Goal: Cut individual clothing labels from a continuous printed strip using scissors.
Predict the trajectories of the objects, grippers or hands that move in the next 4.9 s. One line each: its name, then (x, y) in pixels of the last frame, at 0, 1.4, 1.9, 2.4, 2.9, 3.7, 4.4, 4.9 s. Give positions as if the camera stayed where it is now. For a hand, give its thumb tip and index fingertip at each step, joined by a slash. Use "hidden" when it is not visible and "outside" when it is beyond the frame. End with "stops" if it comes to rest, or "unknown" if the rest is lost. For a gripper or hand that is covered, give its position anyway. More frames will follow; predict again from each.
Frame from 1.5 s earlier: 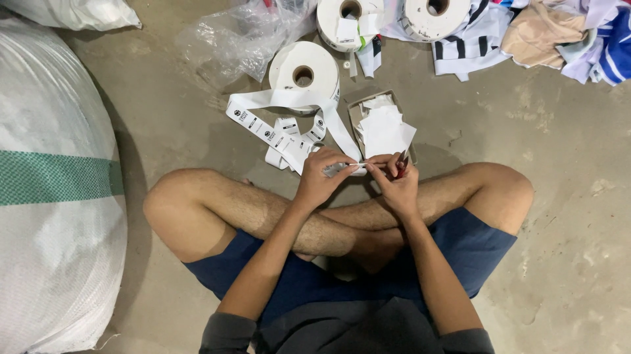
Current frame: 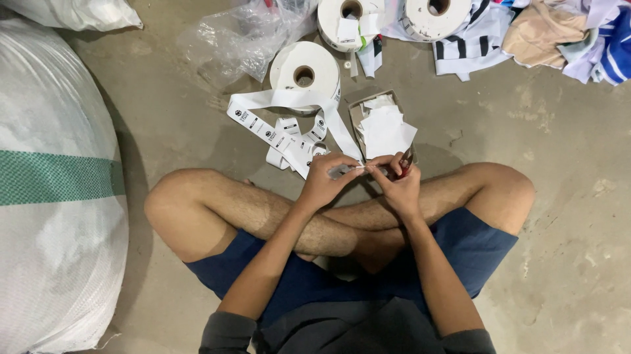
red-handled thread snips: (406, 163) (377, 193) (378, 192) (376, 189) (377, 191) (377, 194) stops
right hand: (367, 166)/(397, 177) (385, 186)/(372, 206) (386, 182)/(375, 203) (386, 182)/(375, 203) (382, 181)/(373, 201) stops

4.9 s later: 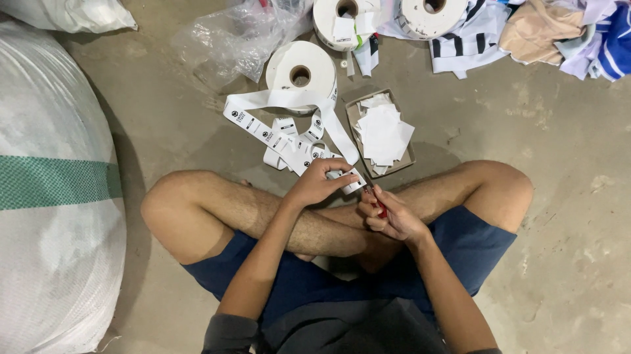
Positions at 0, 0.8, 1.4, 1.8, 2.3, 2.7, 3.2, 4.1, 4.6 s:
red-handled thread snips: (375, 197) (374, 196) (373, 198) (373, 198) (373, 198) (374, 199) (375, 198) (374, 201) (390, 177)
left hand: (357, 179)/(358, 177) (357, 180)/(356, 179) (357, 180)/(358, 178) (356, 181)/(358, 179) (358, 183)/(356, 181) (357, 185)/(356, 185) (357, 191)/(355, 190) (359, 191)/(356, 190) (359, 183)/(357, 179)
right hand: (377, 185)/(372, 201) (374, 185)/(371, 201) (374, 186)/(371, 202) (373, 185)/(371, 201) (373, 185)/(370, 201) (372, 184)/(371, 202) (372, 184)/(370, 202) (370, 185)/(370, 202) (355, 187)/(377, 186)

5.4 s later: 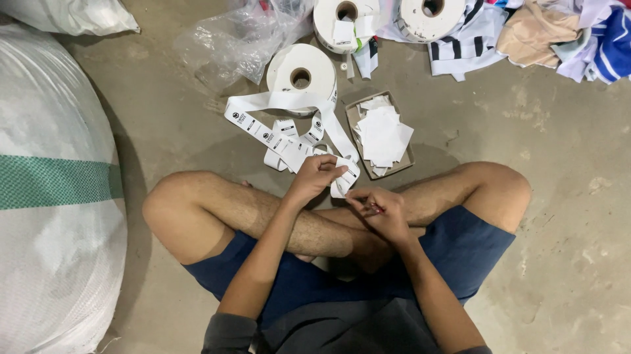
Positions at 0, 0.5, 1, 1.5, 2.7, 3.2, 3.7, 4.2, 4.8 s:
red-handled thread snips: (375, 207) (370, 211) (388, 210) (436, 155) (390, 165) (392, 157) (387, 154) (397, 162) (393, 164)
single white clothing label: (341, 185) (339, 186) (350, 208) (395, 152) hidden hidden hidden hidden hidden
left hand: (345, 168)/(342, 166) (342, 158)/(337, 152) (334, 153)/(326, 132) (329, 155)/(334, 140) (349, 169)/(349, 151) (346, 165)/(349, 155) (345, 161)/(338, 147) (352, 176)/(355, 158) (356, 168)/(357, 166)
right hand: (342, 202)/(368, 213) (341, 207)/(368, 217) (360, 207)/(390, 221) (404, 154)/(431, 173) (362, 167)/(385, 179) (375, 154)/(374, 155) (379, 150)/(381, 146) (363, 167)/(391, 177) (359, 167)/(388, 179)

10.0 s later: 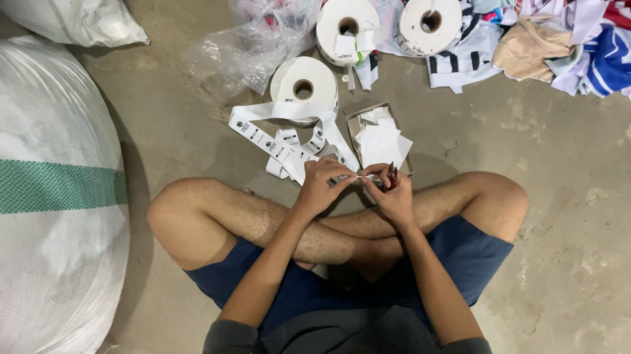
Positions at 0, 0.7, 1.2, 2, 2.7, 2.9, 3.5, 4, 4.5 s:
red-handled thread snips: (392, 175) (398, 172) (398, 171) (404, 167) (399, 169) (399, 169) (402, 169) (400, 173) (396, 175)
left hand: (354, 178)/(356, 177) (355, 176)/(357, 172) (351, 172)/(355, 169) (364, 187)/(366, 173) (356, 184)/(365, 182) (356, 179)/(366, 180) (369, 192)/(356, 205) (364, 189)/(363, 176) (361, 181)/(363, 174)
right hand: (359, 178)/(386, 190) (364, 176)/(393, 188) (366, 173)/(393, 186) (368, 173)/(397, 183) (365, 177)/(392, 184) (366, 176)/(394, 185) (364, 178)/(396, 186) (361, 180)/(397, 191) (360, 180)/(392, 192)

